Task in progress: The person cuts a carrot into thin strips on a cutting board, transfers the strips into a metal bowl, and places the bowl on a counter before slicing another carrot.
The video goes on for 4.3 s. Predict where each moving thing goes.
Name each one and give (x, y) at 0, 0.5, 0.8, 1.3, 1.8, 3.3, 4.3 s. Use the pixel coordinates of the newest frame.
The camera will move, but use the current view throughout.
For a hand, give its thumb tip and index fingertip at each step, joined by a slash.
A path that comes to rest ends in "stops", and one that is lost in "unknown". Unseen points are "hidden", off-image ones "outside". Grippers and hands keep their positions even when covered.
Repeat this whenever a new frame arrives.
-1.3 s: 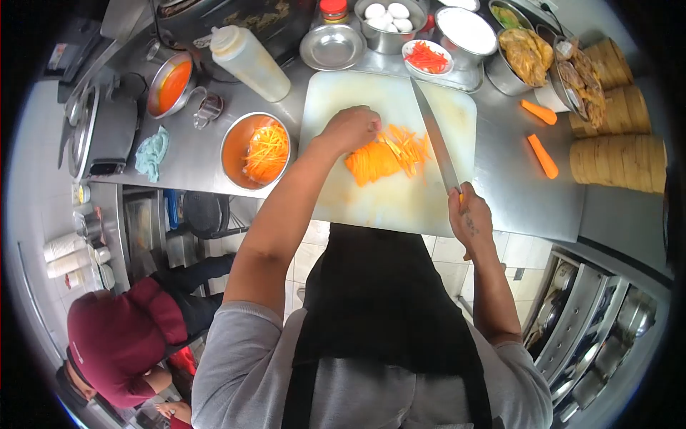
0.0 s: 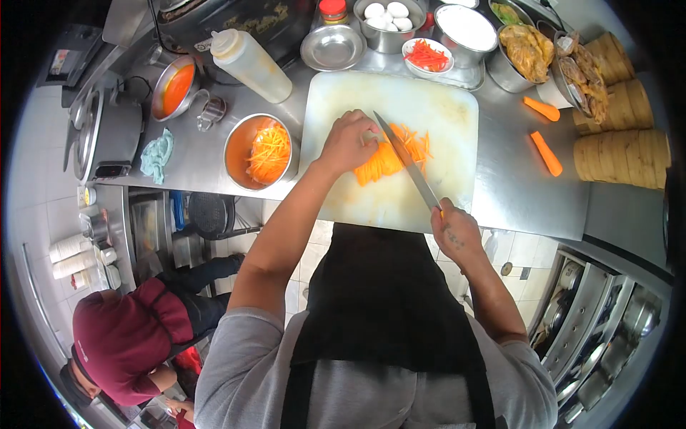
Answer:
large chef's knife: (414, 173) (428, 163) (408, 152) (393, 146) (385, 136) (370, 129) (398, 137)
left hand: (373, 138)/(372, 131) (376, 150)/(376, 140) (379, 157)/(382, 145) (382, 158)/(386, 147) (382, 159)/(384, 150) (379, 157)/(376, 149) (382, 163)/(386, 147)
right hand: (437, 208)/(443, 210) (450, 199)/(456, 200) (431, 184)/(437, 187) (418, 180)/(423, 181) (408, 179)/(415, 175) (396, 173)/(406, 173) (418, 171)/(426, 167)

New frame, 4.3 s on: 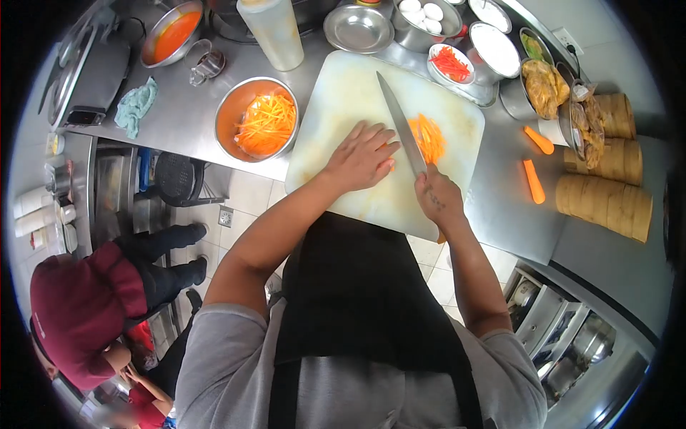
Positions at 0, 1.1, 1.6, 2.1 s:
large chef's knife: (406, 135) (385, 136) (377, 127) (383, 139)
left hand: (388, 159)/(395, 143) (373, 156)/(378, 147) (371, 156)/(375, 147) (371, 156)/(372, 150)
right hand: (421, 174)/(427, 172) (401, 179)/(408, 179) (391, 173)/(401, 174) (393, 180)/(402, 181)

